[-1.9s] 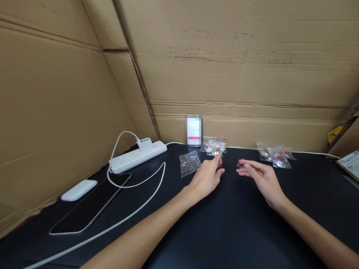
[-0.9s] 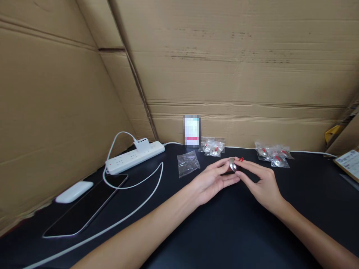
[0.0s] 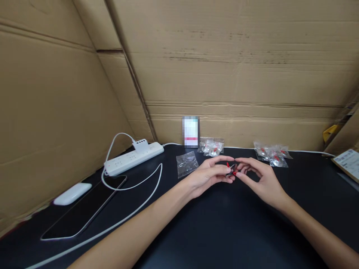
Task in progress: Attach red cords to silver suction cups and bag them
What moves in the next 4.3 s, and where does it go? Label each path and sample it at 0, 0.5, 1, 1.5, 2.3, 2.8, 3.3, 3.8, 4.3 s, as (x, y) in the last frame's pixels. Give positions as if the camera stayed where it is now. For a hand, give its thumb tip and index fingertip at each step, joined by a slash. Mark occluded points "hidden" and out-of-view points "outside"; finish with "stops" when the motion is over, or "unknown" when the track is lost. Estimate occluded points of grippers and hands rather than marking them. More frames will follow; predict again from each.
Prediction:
silver disc with red cord: (231, 169) (231, 172) (229, 182) (229, 179) (234, 169) (225, 180) (233, 171) (232, 170) (229, 171)
silver disc with red cord: (234, 169) (233, 172) (231, 183) (230, 178) (234, 169) (225, 180) (233, 171) (232, 170) (230, 171)
clear plastic zip bag: (187, 164) (187, 164) (187, 164) (187, 164) (188, 164) (215, 173) (215, 163) (221, 167) (227, 176)
left hand: (232, 169)/(234, 160) (234, 169)/(234, 163) (237, 180)/(234, 174) (233, 170)/(235, 179) (189, 155)/(190, 148) (215, 156)/(214, 155) (214, 146)/(211, 146) (222, 153)/(221, 152) (237, 175)/(240, 167)
right hand: (239, 173)/(235, 161) (240, 177)/(232, 163) (239, 186)/(232, 185) (237, 183)/(234, 183) (239, 172)/(239, 174) (230, 184)/(231, 186) (237, 173)/(238, 177) (235, 172)/(237, 177) (236, 176)/(235, 180)

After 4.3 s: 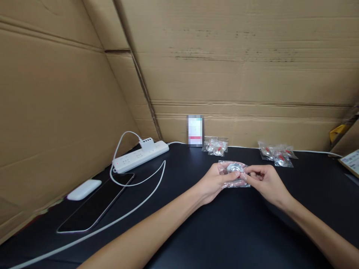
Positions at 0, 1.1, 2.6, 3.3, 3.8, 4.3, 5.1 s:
silver disc with red cord: (234, 170) (227, 174) (243, 179) (242, 182) (242, 182) (238, 182) (239, 178)
silver disc with red cord: (235, 170) (227, 174) (244, 179) (243, 182) (243, 182) (239, 182) (240, 178)
clear plastic zip bag: (233, 174) (234, 167) (244, 175) (242, 179) (241, 180) (239, 179) (239, 174)
left hand: (243, 173)/(245, 166) (235, 162)/(238, 155) (235, 162)/(238, 166) (237, 171)/(244, 172) (239, 172)/(241, 177) (232, 167)/(236, 173) (237, 172)/(236, 166)
right hand: (241, 175)/(240, 178) (253, 161)/(248, 162) (256, 163)/(250, 164) (244, 171)/(243, 175) (242, 173)/(241, 175) (243, 169)/(241, 170) (248, 165)/(246, 166)

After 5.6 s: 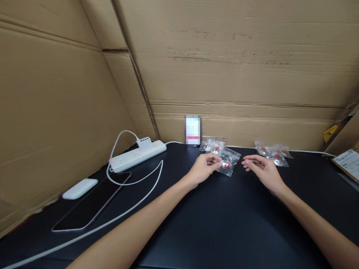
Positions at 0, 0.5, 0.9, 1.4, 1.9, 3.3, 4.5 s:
silver disc with red cord: (225, 165) (206, 149) (207, 149) hidden hidden hidden hidden
silver disc with red cord: (226, 165) (206, 149) (207, 149) hidden hidden hidden hidden
clear plastic zip bag: (227, 161) (207, 146) stops
clear plastic zip bag: (279, 159) (279, 159) (279, 159) (279, 159) (279, 158) (236, 161) (232, 168)
silver disc: hidden hidden hidden (276, 160) (277, 159) (227, 164) (235, 170)
silver disc: hidden hidden hidden (277, 160) (278, 159) (227, 164) (236, 170)
red cord loop: hidden hidden hidden hidden hidden (231, 164) (239, 171)
left hand: (225, 164)/(223, 164) (202, 149)/(200, 147) (206, 154)/(203, 142) (213, 158)/(211, 147) (215, 160)/(214, 149) (233, 164)/(234, 163) (230, 161)/(227, 167)
right hand: (246, 162)/(244, 160) (241, 166)/(239, 166) (240, 167)/(238, 167) (245, 165)/(242, 165) (273, 159)/(283, 154) (252, 157)/(250, 158) (240, 170)/(239, 169)

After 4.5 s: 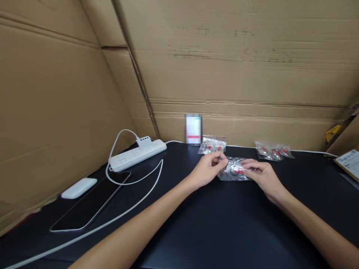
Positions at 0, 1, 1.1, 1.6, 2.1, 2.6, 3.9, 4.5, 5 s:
clear plastic zip bag: (233, 169) (203, 163) stops
silver disc: (236, 170) (239, 176) (238, 175) (229, 169) (232, 171) (235, 175) (225, 172) (229, 177) hidden
silver disc: (237, 170) (240, 177) (239, 177) (244, 176) stops
red cord loop: (240, 172) (239, 172) (238, 171) (229, 169) (235, 174) (237, 176) (233, 187) stops
left hand: (231, 161)/(228, 167) (244, 186)/(246, 172) (240, 182)/(243, 174) (229, 168)/(231, 165) (237, 170)/(234, 166) (235, 173)/(235, 172) (223, 168)/(224, 168) (225, 172)/(225, 174) (240, 190)/(245, 181)
right hand: (241, 170)/(240, 169) (240, 168)/(244, 174) (240, 167)/(243, 175) (242, 167)/(247, 175) (238, 176)/(232, 172) (241, 169)/(242, 178) (239, 185)/(241, 189) (246, 178)/(244, 183) (244, 178)/(242, 183)

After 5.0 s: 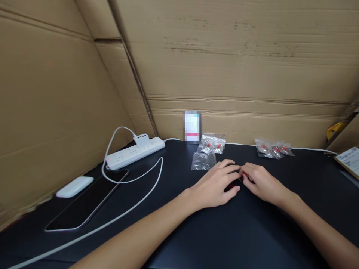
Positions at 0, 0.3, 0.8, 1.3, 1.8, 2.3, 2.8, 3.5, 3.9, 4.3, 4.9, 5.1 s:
silver disc: hidden hidden hidden (228, 175) (229, 175) (227, 175) (227, 170) (228, 166) (230, 167) (230, 168) (235, 169) (236, 170)
red cord loop: (234, 187) (234, 187) (234, 187) (234, 187) (234, 187) (234, 187) (232, 188) (237, 171) (240, 172) (243, 169) stops
red cord loop: hidden (243, 173) (245, 170) (243, 186) (244, 189) stops
left hand: (240, 188)/(245, 179) (240, 188)/(245, 177) (241, 191)/(245, 181) (227, 169)/(231, 167) (230, 173)/(230, 172) (227, 172)/(228, 172) (225, 166)/(226, 170) (228, 164)/(229, 164) (230, 166)/(232, 167) (230, 166)/(232, 167) (240, 171)/(240, 173) (244, 171)/(243, 174)
right hand: (244, 175)/(242, 181) (246, 173)/(241, 177) (249, 168)/(245, 173) (246, 185)/(243, 189) (241, 188)/(239, 189) (246, 188)/(243, 190) (235, 186)/(236, 191) (238, 172)/(235, 172) (236, 176)/(232, 172) (238, 170)/(236, 171) (242, 168)/(239, 172) (243, 168)/(240, 173)

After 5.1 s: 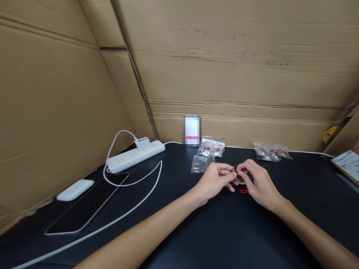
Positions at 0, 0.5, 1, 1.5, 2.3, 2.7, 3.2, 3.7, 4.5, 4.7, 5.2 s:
silver disc: (234, 173) (237, 171) (237, 171) (234, 171) (237, 171) (236, 171) (235, 176) (225, 173) stops
red cord loop: (242, 170) (244, 171) (241, 172) (238, 172) (234, 173) (233, 171) hidden hidden (225, 177) (225, 177) (223, 175)
red cord loop: (244, 191) (244, 191) (244, 191) (244, 191) (244, 191) (244, 191) (244, 191) (244, 190) (247, 164) (243, 175) (248, 170)
left hand: (242, 174)/(241, 177) (241, 171)/(241, 173) (239, 172)/(240, 172) (235, 174)/(234, 171) (238, 172)/(236, 171) (235, 169)/(234, 170) (238, 174)/(237, 177) (226, 171)/(227, 174) (223, 167)/(225, 166) (222, 167)/(225, 167) (230, 169)/(232, 163)
right hand: (241, 171)/(238, 176) (242, 170)/(238, 175) (240, 172)/(235, 174) (238, 174)/(234, 176) (235, 178)/(234, 163) (235, 180)/(236, 166) (234, 184)/(234, 164) (244, 191)/(244, 194) (248, 166)/(247, 166) (248, 169)/(241, 174) (241, 171)/(241, 172)

